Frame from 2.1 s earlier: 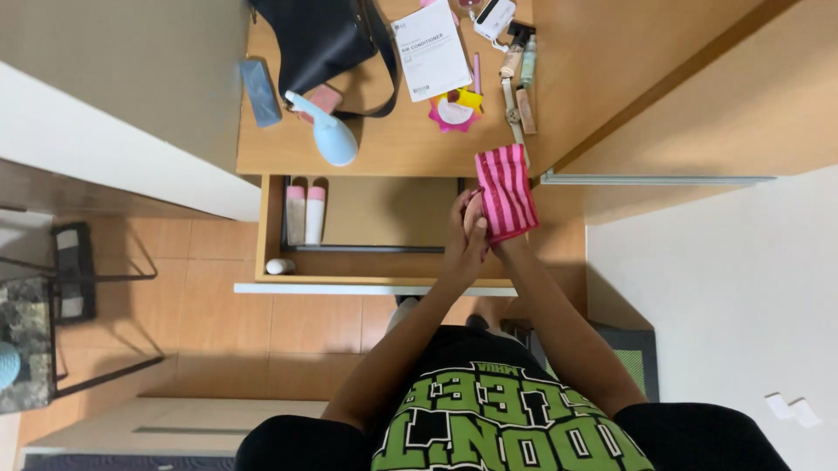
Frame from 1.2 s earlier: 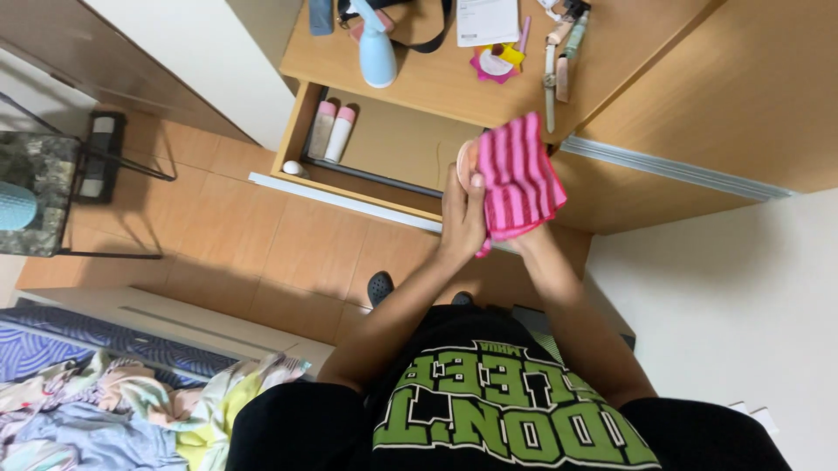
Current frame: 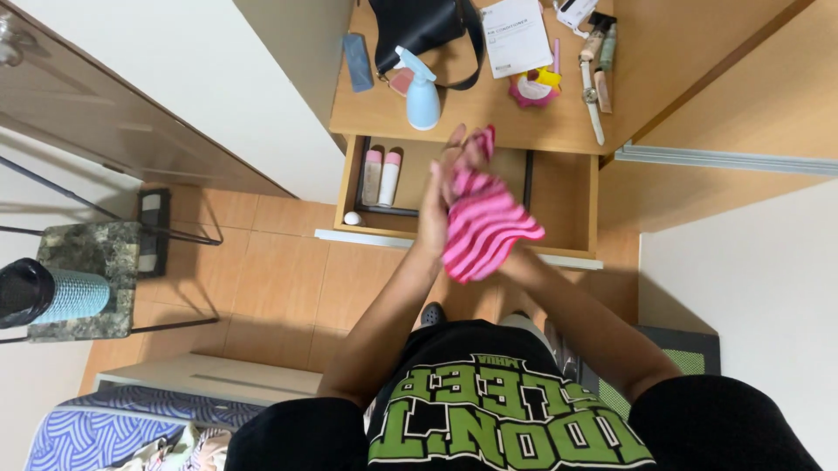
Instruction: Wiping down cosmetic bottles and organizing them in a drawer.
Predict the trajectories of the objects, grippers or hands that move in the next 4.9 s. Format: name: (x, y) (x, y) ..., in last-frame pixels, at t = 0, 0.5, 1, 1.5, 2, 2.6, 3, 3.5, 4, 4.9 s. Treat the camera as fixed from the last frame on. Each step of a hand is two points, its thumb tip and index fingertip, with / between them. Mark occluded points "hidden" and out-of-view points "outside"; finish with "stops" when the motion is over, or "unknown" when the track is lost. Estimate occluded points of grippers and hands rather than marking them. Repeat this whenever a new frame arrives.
pink striped cloth: (484, 220) (572, 182) (569, 178) (501, 153) (484, 164) (490, 196) (520, 136) (470, 132) (476, 161) (482, 138)
oval peach compact case: (458, 164) hidden hidden hidden hidden (457, 145) (453, 143) (449, 140) (442, 144) (453, 147)
left hand: (433, 159)/(463, 130) (528, 166)/(538, 148) (528, 188)/(517, 152) (476, 177)/(478, 152) (455, 155)/(468, 125) (445, 149)/(440, 126) (478, 169)/(485, 149) (450, 132)/(470, 139) (441, 149)/(445, 156) (458, 160)/(467, 158)
right hand: (470, 176)/(488, 134) (538, 170)/(547, 139) (538, 198)/(526, 158) (477, 171)/(471, 136) (461, 184)/(462, 159) (487, 186)/(469, 176) (498, 165)/(490, 147) (473, 130)/(445, 146) (469, 148)/(455, 155) (467, 141)/(457, 155)

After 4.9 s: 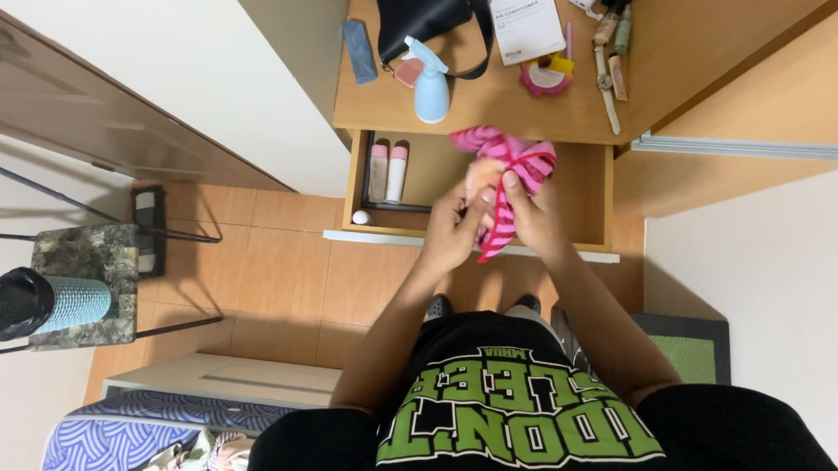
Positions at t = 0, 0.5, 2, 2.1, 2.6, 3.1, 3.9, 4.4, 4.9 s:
pink striped cloth: (516, 173) (574, 143) (457, 172) (429, 184) (418, 175) (412, 174) (588, 162) (569, 114) (502, 140)
oval peach compact case: (484, 181) (541, 198) (423, 168) (405, 175) (379, 186) (395, 205) stops
left hand: (491, 197)/(499, 192) (555, 199)/(554, 200) (435, 179)/(431, 176) (408, 186)/(407, 187) (371, 213)/(368, 213) (379, 196)/(378, 198) (592, 194)/(600, 174) (561, 137)/(549, 119) (504, 140)/(494, 128)
right hand: (501, 177)/(488, 188) (549, 164)/(546, 164) (444, 160)/(440, 157) (418, 175)/(422, 171) (387, 183)/(399, 184) (397, 166)/(406, 175) (592, 173)/(557, 156) (610, 87)/(563, 78) (518, 157)/(512, 140)

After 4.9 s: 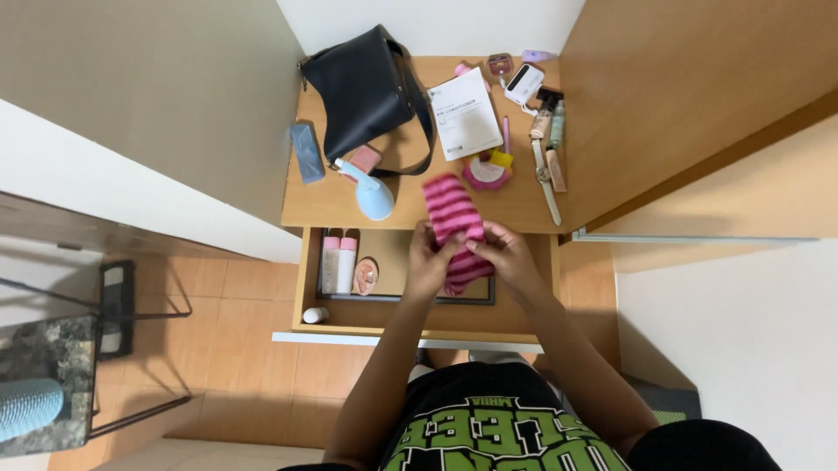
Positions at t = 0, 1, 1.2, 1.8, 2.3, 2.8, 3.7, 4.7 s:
pink striped cloth: (456, 229) (433, 248) (437, 264) (438, 268) (441, 264) (440, 252) (425, 254) (556, 204)
white air conditioner manual: (465, 114) (465, 114) (465, 114) (465, 114) (465, 114) (465, 114) (465, 114) (496, 108)
left hand: (457, 230)/(448, 218) (405, 244)/(397, 220) (415, 258)/(427, 243) (398, 238)/(419, 241) (408, 242)/(413, 234) (416, 253)/(414, 228) (428, 246)/(438, 239) (496, 137)/(460, 125)
right hand: (472, 244)/(466, 227) (469, 241)/(446, 240) (440, 257)/(447, 265) (459, 248)/(445, 255) (468, 249)/(452, 245) (476, 250)/(476, 238) (496, 242)/(489, 241) (598, 171)/(581, 155)

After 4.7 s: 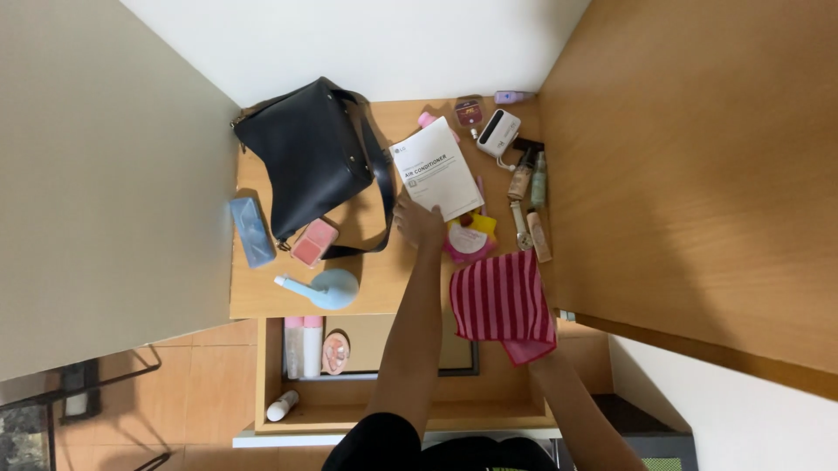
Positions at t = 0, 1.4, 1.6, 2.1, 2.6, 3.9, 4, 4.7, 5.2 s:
pink striped cloth: (503, 302) (504, 244) (446, 292) (386, 384) (387, 413) outside outside outside outside
pink lotion bottle with blue logo: (429, 120) (466, 206) (451, 284) (410, 353) (403, 372) (376, 447) (377, 452) outside (390, 431)
white air conditioner manual: (436, 170) (399, 216) stops
left hand: (439, 207)/(397, 196) (473, 216)/(457, 199) (451, 317)/(426, 276) (408, 430)/(396, 396) (375, 427)/(380, 417) (331, 469)/(369, 467) outside outside/(334, 442) outside
right hand: (546, 264)/(527, 242) (494, 221)/(504, 198) (446, 288)/(446, 258) (403, 374)/(405, 348) (398, 397)/(394, 374) outside/(306, 461) outside outside outside/(391, 455)

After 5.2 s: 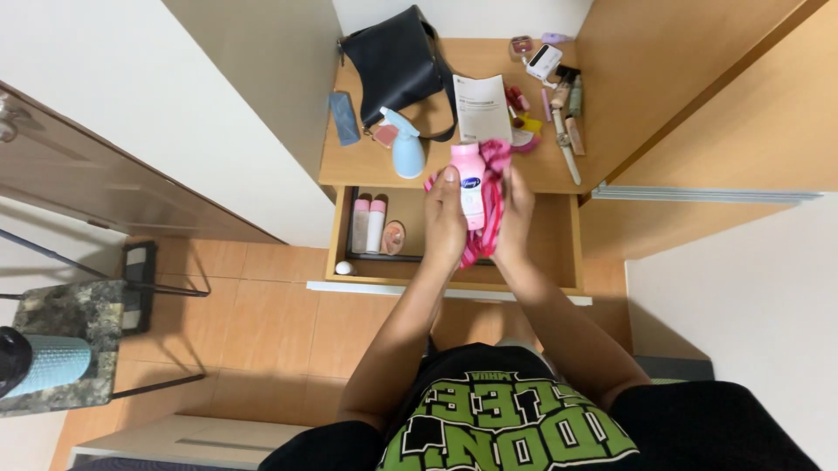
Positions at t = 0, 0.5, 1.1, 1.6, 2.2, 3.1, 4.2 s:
pink striped cloth: (488, 203) (520, 188) (457, 208) (389, 144) (457, 193) (457, 227) (405, 244)
pink lotion bottle with blue logo: (470, 186) (490, 153) (447, 172) (380, 170) (423, 179) (443, 156) (339, 196)
left hand: (448, 170)/(474, 176) (496, 160)/(492, 153) (428, 182)/(456, 159) (389, 171)/(400, 149) (413, 165)/(441, 150) (426, 188)/(426, 117) (353, 197)/(320, 175)
right hand: (488, 179)/(480, 168) (526, 183)/(502, 144) (451, 210)/(445, 162) (386, 130)/(380, 108) (447, 173)/(447, 163) (447, 232)/(444, 176) (398, 226)/(386, 213)

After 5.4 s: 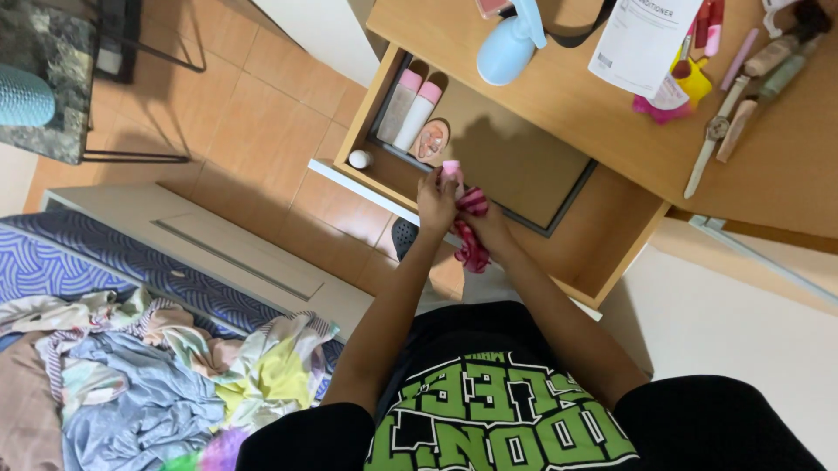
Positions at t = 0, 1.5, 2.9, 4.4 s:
pink striped cloth: (471, 228) (415, 158) (424, 153) (460, 142)
pink lotion bottle with blue logo: (452, 178) (384, 145) (407, 125) (418, 126)
left hand: (450, 176)/(438, 166) (391, 150)/(379, 122) (411, 158)/(384, 109) (401, 138)/(391, 106)
right hand: (460, 215)/(461, 204) (399, 157)/(402, 152) (409, 141)/(414, 99) (446, 131)/(461, 122)

